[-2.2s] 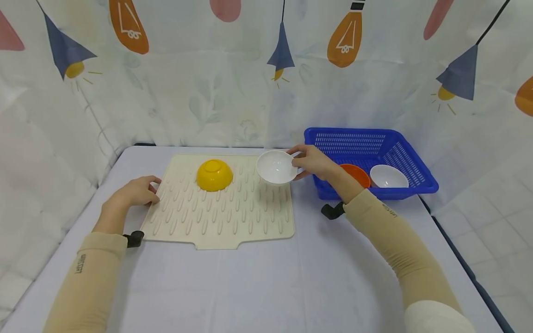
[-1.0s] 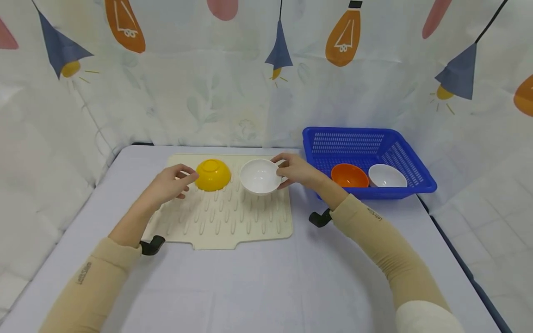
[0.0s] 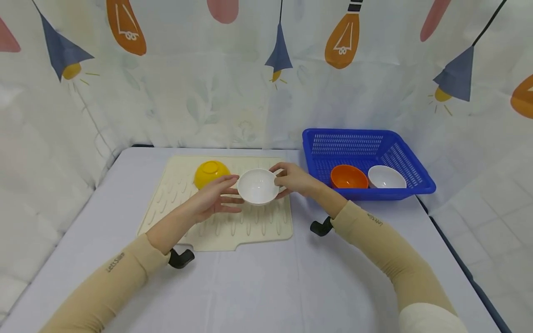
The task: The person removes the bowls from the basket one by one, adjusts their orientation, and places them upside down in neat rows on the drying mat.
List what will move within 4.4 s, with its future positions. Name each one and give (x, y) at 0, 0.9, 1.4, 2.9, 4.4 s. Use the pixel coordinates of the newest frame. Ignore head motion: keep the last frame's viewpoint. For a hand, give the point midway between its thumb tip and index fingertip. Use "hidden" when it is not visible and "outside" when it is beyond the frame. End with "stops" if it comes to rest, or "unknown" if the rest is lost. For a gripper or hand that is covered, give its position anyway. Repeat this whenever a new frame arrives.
left hand: (228, 179) (229, 181) (232, 181) (239, 194) (238, 199)

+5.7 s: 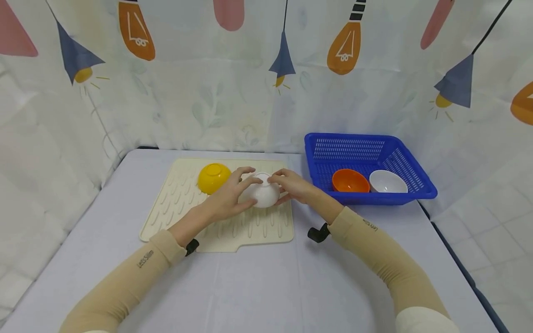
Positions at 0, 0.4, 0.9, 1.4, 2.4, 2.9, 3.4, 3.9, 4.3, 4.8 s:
small white bowl: (261, 191) (263, 189) (263, 188) (261, 186) (258, 183) stops
left hand: (250, 195) (252, 191) (253, 189) (251, 186) (248, 182) stops

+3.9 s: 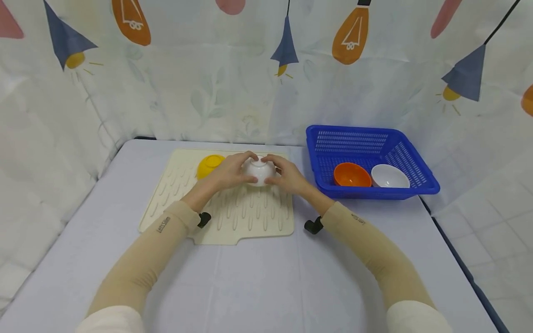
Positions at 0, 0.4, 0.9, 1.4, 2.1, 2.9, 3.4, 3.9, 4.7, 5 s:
left hand: (249, 170) (247, 172) (248, 171) (248, 172) (239, 172) (198, 168) (177, 173) (158, 184) (148, 187) (143, 188)
right hand: (255, 170) (253, 172) (255, 171) (256, 171) (256, 173) (258, 171) (265, 170) (282, 158) (305, 147) (312, 146)

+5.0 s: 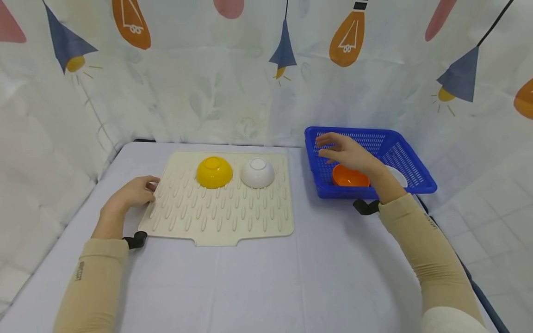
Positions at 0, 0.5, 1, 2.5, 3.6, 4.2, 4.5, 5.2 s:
small white bowl: (397, 177) (397, 177) (397, 177) (397, 177) (382, 176) (383, 175) (383, 171) (375, 156)
right hand: (310, 147) (324, 154) (349, 150) (386, 160) (391, 175) (392, 169) (394, 165) (385, 150)

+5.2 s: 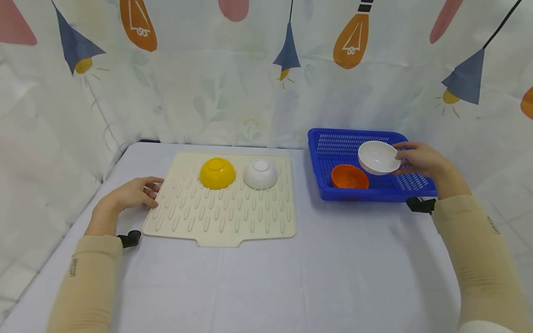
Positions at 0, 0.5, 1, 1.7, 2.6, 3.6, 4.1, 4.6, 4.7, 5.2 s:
small white bowl: (379, 158) (359, 155) (344, 157) (325, 164) (294, 175) (280, 184) (275, 188) (271, 190) (271, 190) (269, 194)
left hand: (148, 194) (148, 195) (147, 195) (147, 195) (148, 194) (156, 171) (184, 162) (209, 168) (213, 169) (232, 179)
right hand: (389, 152) (366, 148) (351, 148) (331, 154) (298, 165) (283, 176) (278, 178) (275, 181) (275, 182) (273, 185)

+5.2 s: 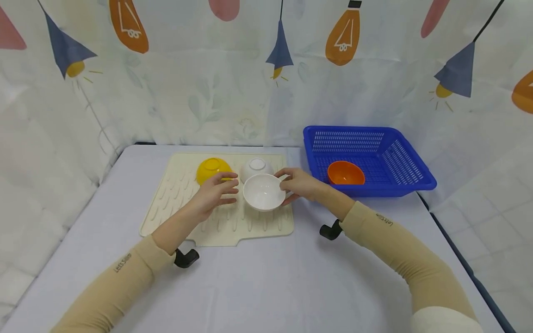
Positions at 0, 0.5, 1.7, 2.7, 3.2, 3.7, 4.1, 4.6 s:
left hand: (227, 179) (237, 183) (237, 184) (237, 190) (239, 193) (241, 202) (243, 205) (245, 210)

